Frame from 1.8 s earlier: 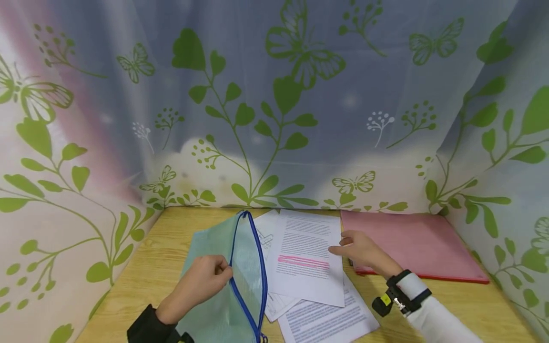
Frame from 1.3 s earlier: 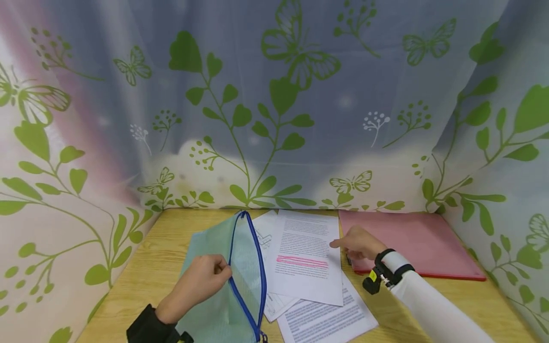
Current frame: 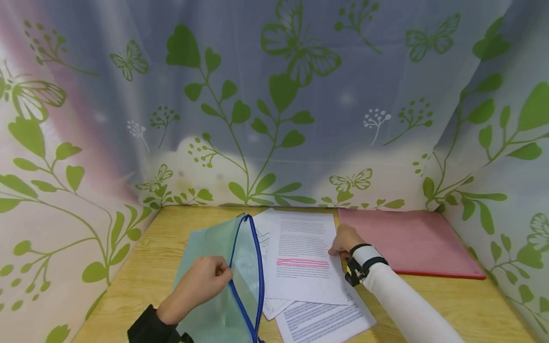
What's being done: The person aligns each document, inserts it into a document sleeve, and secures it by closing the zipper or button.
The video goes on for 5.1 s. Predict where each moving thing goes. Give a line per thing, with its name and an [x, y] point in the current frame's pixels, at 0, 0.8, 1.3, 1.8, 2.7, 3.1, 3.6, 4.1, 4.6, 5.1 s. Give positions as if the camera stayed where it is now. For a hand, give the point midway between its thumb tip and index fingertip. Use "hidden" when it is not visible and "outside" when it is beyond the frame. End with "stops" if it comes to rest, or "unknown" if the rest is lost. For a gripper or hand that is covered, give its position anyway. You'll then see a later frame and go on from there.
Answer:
printed sheet with pink highlighting: [305, 255] [305, 256] [304, 256] [304, 256] [321, 257] [333, 255] [343, 261] [336, 264] [322, 265] [311, 267]
right hand: [331, 246] [329, 245] [328, 244] [333, 244] [351, 246] [365, 249] [378, 253] [371, 255] [355, 254] [343, 255]

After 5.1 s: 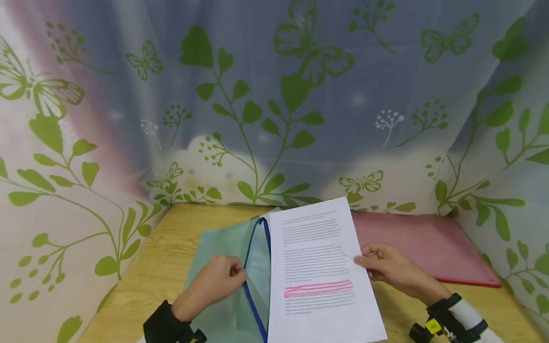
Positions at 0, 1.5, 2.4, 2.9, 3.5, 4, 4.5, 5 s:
printed sheet with pink highlighting: [319, 269] [309, 275] [304, 278] [305, 280] [309, 276] [308, 274] [303, 277] [303, 273]
left hand: [239, 269] [251, 280] [258, 293] [257, 293] [249, 284] stops
right hand: [352, 257] [338, 259] [336, 262] [335, 264] [339, 262] [339, 259] [335, 261] [334, 255]

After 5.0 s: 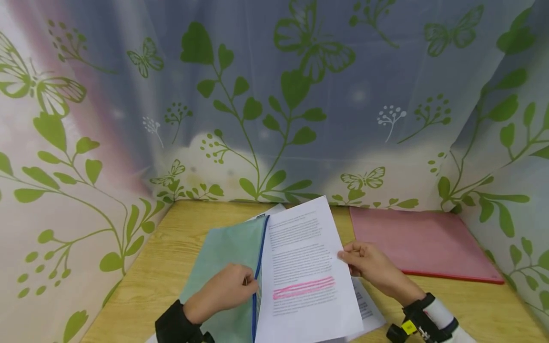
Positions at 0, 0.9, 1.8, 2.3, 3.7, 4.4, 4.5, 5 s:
printed sheet with pink highlighting: [305, 270] [304, 268] [304, 263] [305, 264] [312, 247] [305, 271] [306, 272] [305, 281]
right hand: [335, 251] [332, 249] [333, 243] [332, 241] [345, 237] [335, 264] [335, 264] [335, 269]

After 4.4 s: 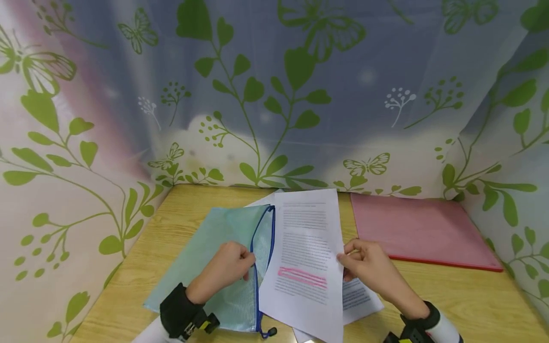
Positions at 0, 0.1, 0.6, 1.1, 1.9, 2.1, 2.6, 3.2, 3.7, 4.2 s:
light blue mesh zipper pouch: [220, 265] [220, 266] [223, 268] [220, 266] [230, 265] [231, 265] [238, 267] [242, 267] [245, 268] [250, 268]
printed sheet with pink highlighting: [305, 258] [306, 260] [305, 267] [299, 271] [293, 267] [292, 267] [290, 265] [288, 265] [285, 264] [279, 264]
left hand: [248, 260] [248, 261] [249, 263] [252, 262] [258, 263] [259, 263] [264, 264] [268, 264] [272, 264] [276, 264]
right hand: [335, 252] [335, 252] [335, 256] [334, 268] [334, 257] [332, 257] [330, 256] [326, 255] [322, 254] [307, 251]

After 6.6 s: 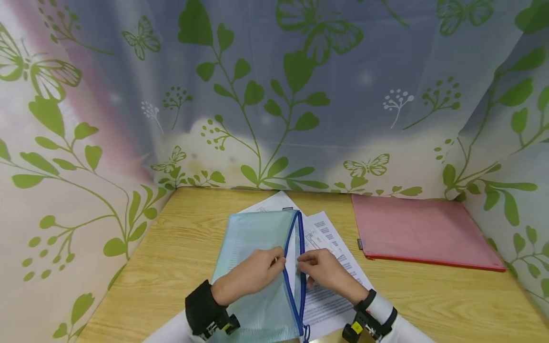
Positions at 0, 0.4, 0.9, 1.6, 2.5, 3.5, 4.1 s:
light blue mesh zipper pouch: [259, 271] [253, 267] [250, 266] [253, 262] [255, 266] [255, 270] [251, 261]
printed sheet with pink highlighting: [259, 267] [253, 263] [250, 262] [252, 258] [253, 259] [252, 261] [248, 254]
left hand: [281, 259] [277, 250] [271, 244] [277, 244] [298, 278] [299, 328] [291, 314]
right hand: [297, 257] [307, 262] [307, 288] [297, 302] [301, 309] [305, 323] [298, 307]

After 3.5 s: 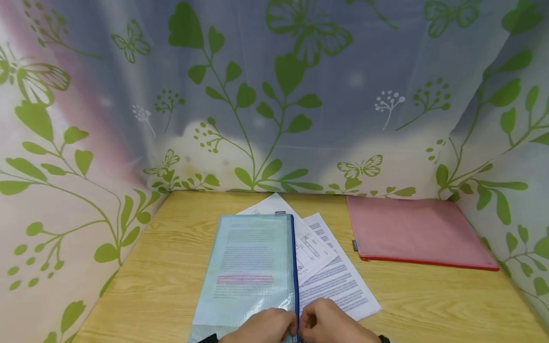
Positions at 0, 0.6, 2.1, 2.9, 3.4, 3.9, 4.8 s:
light blue mesh zipper pouch: [249, 273] [245, 265] [247, 269] [263, 256] [271, 252] [273, 251] [275, 248]
printed sheet with pink highlighting: [246, 265] [242, 257] [245, 261] [264, 250] [271, 246] [275, 246] [277, 244]
left hand: [294, 332] [286, 318] [280, 321] [271, 313] [266, 316] [257, 318] [250, 306]
right hand: [299, 326] [292, 310] [296, 291] [305, 271] [315, 262] [324, 254] [330, 251]

